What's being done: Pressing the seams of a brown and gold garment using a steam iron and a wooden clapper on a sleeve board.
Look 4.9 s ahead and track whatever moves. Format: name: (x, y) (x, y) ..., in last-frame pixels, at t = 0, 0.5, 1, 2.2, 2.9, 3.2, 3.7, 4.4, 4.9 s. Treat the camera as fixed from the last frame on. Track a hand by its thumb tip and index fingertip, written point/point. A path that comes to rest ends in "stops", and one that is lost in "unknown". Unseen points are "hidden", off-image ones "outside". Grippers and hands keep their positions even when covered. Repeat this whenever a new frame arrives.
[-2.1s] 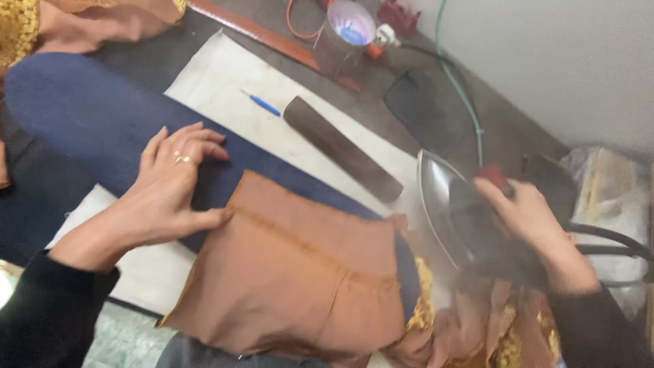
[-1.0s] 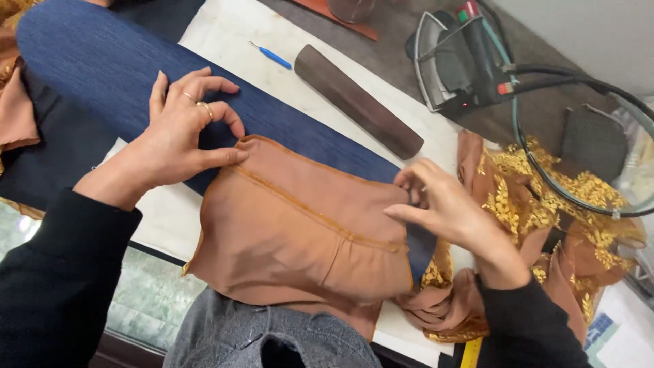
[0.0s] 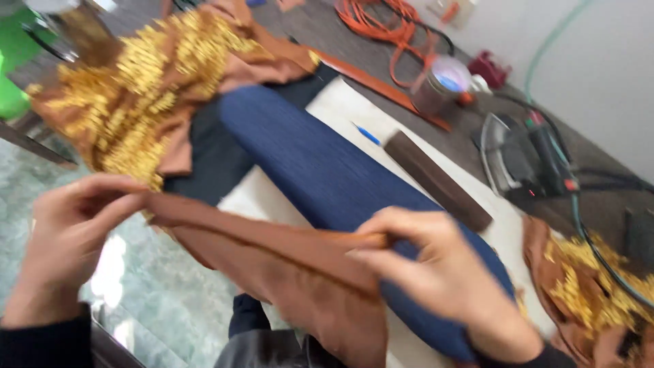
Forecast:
brown bodice panel with gold embroidery: (291, 281) outside hidden (184, 106) (191, 112) (186, 107) (197, 121) stops
right hand: (358, 254)/(357, 250) (88, 57)/(82, 61) unknown

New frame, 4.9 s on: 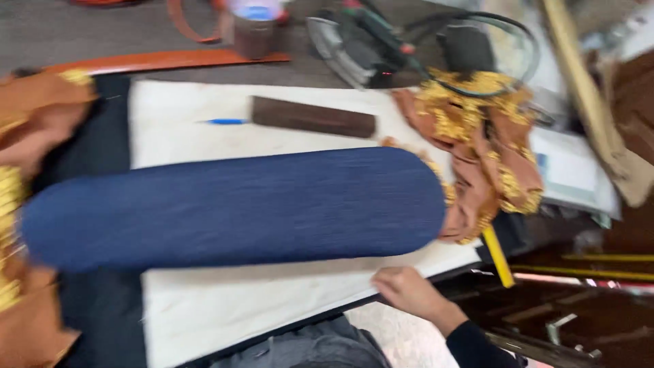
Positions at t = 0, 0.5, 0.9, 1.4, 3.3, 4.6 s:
brown bodice panel with gold embroidery: (455, 169) (455, 169) (455, 169) (465, 207) (447, 207) (349, 316)
right hand: (373, 283)/(375, 286) (500, 164)/(510, 159) (437, 187)/(444, 153) (497, 225)/(486, 213) (483, 149)/(480, 155) (441, 307)/(435, 303)

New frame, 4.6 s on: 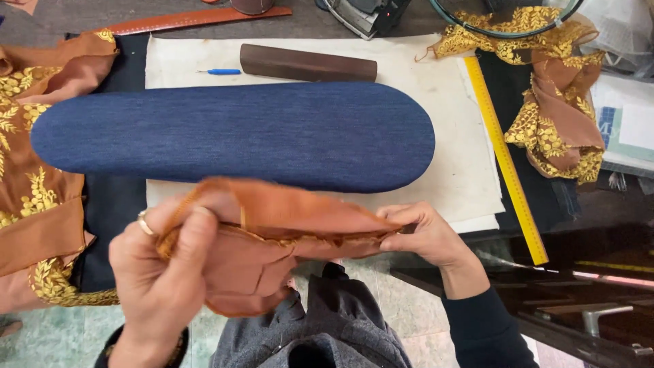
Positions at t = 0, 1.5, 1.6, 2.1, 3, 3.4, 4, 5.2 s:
steam iron with black handle: (366, 12) (366, 12) (366, 12) (366, 12) (366, 12) (366, 12) (366, 12) outside
brown bodice panel with gold embroidery: (271, 240) (351, 229) (347, 190) (331, 172) (313, 172) (310, 175) (318, 176) (315, 187)
left hand: (206, 213)/(217, 203) (214, 219)/(232, 186) (241, 141)/(255, 126) (260, 96)/(249, 86) (416, 105)/(406, 87) (416, 108)/(405, 92) (419, 121)/(405, 90) (422, 108)/(398, 84)
right hand: (375, 244)/(370, 241) (522, 163)/(500, 173) (485, 103)/(477, 105) (387, 91)/(394, 87) (433, 159)/(442, 154) (427, 180)/(428, 184) (457, 139)/(450, 114) outside

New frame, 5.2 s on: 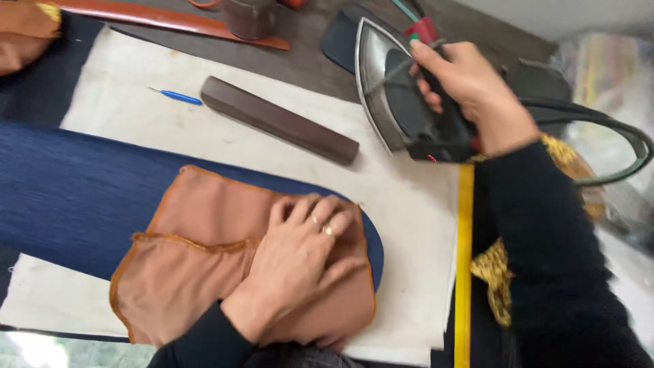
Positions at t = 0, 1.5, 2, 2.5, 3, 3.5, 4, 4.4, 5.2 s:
steam iron with black handle: (417, 94) (447, 278) (413, 278) (362, 274) (377, 280) (348, 292) (299, 295) (316, 295) (211, 287)
brown bodice panel with gold embroidery: (240, 266) (284, 266) (289, 259) (266, 265) stops
left hand: (366, 261)/(350, 219) (324, 198)/(337, 193) (326, 200)/(337, 193) (229, 283)/(220, 236) (213, 292)/(205, 220) (196, 279)/(199, 229) (149, 254)/(169, 221) (134, 255)/(165, 222) (109, 217)/(160, 207)
right hand: (413, 46)/(418, 75) (446, 260)/(462, 273) (428, 294)/(434, 278) (365, 278)/(401, 279) (370, 266)/(409, 271) (356, 302)/(373, 286) (291, 295)/(318, 274) (316, 304)/(345, 280) (193, 293)/(249, 259)

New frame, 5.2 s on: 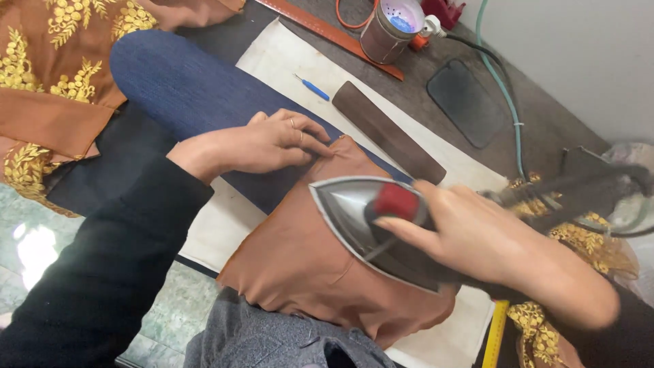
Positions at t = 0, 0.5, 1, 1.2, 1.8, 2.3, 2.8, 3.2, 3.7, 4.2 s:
steam iron with black handle: (388, 227) (459, 266) (358, 207) (402, 231) (536, 217) (476, 112) stops
brown bodice panel with gold embroidery: (322, 250) (322, 250) (322, 250) (322, 250) (322, 250) (327, 252) (327, 248) (321, 262) (132, 245) outside
left hand: (309, 154)/(332, 161) (317, 143)/(346, 150) (310, 118)/(351, 149) (314, 121)/(348, 146) (335, 147)/(344, 146) (357, 153)/(348, 141) (353, 145)/(343, 139) (307, 211)/(306, 197) outside outside
right hand: (382, 226)/(415, 217) (473, 269)/(490, 266) (351, 199)/(391, 193) (404, 231)/(442, 227) (543, 171)/(563, 203) (483, 79)/(484, 99) (374, 208)/(374, 195) (254, 230)/(269, 208) outside outside

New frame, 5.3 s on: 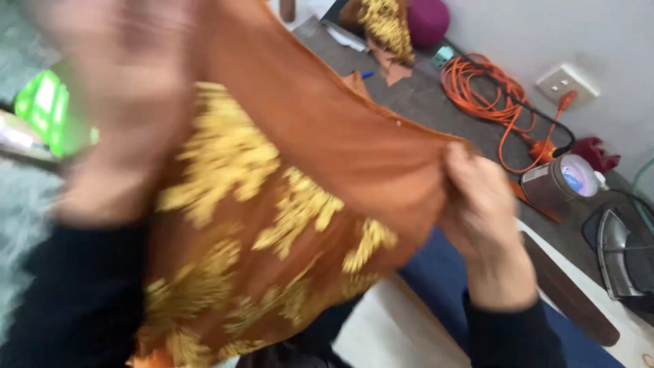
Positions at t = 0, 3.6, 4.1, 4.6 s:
left hand: (156, 41)/(160, 7) (534, 308)/(542, 289) (576, 338)/(584, 319) outside
right hand: (445, 156)/(425, 147) outside outside outside

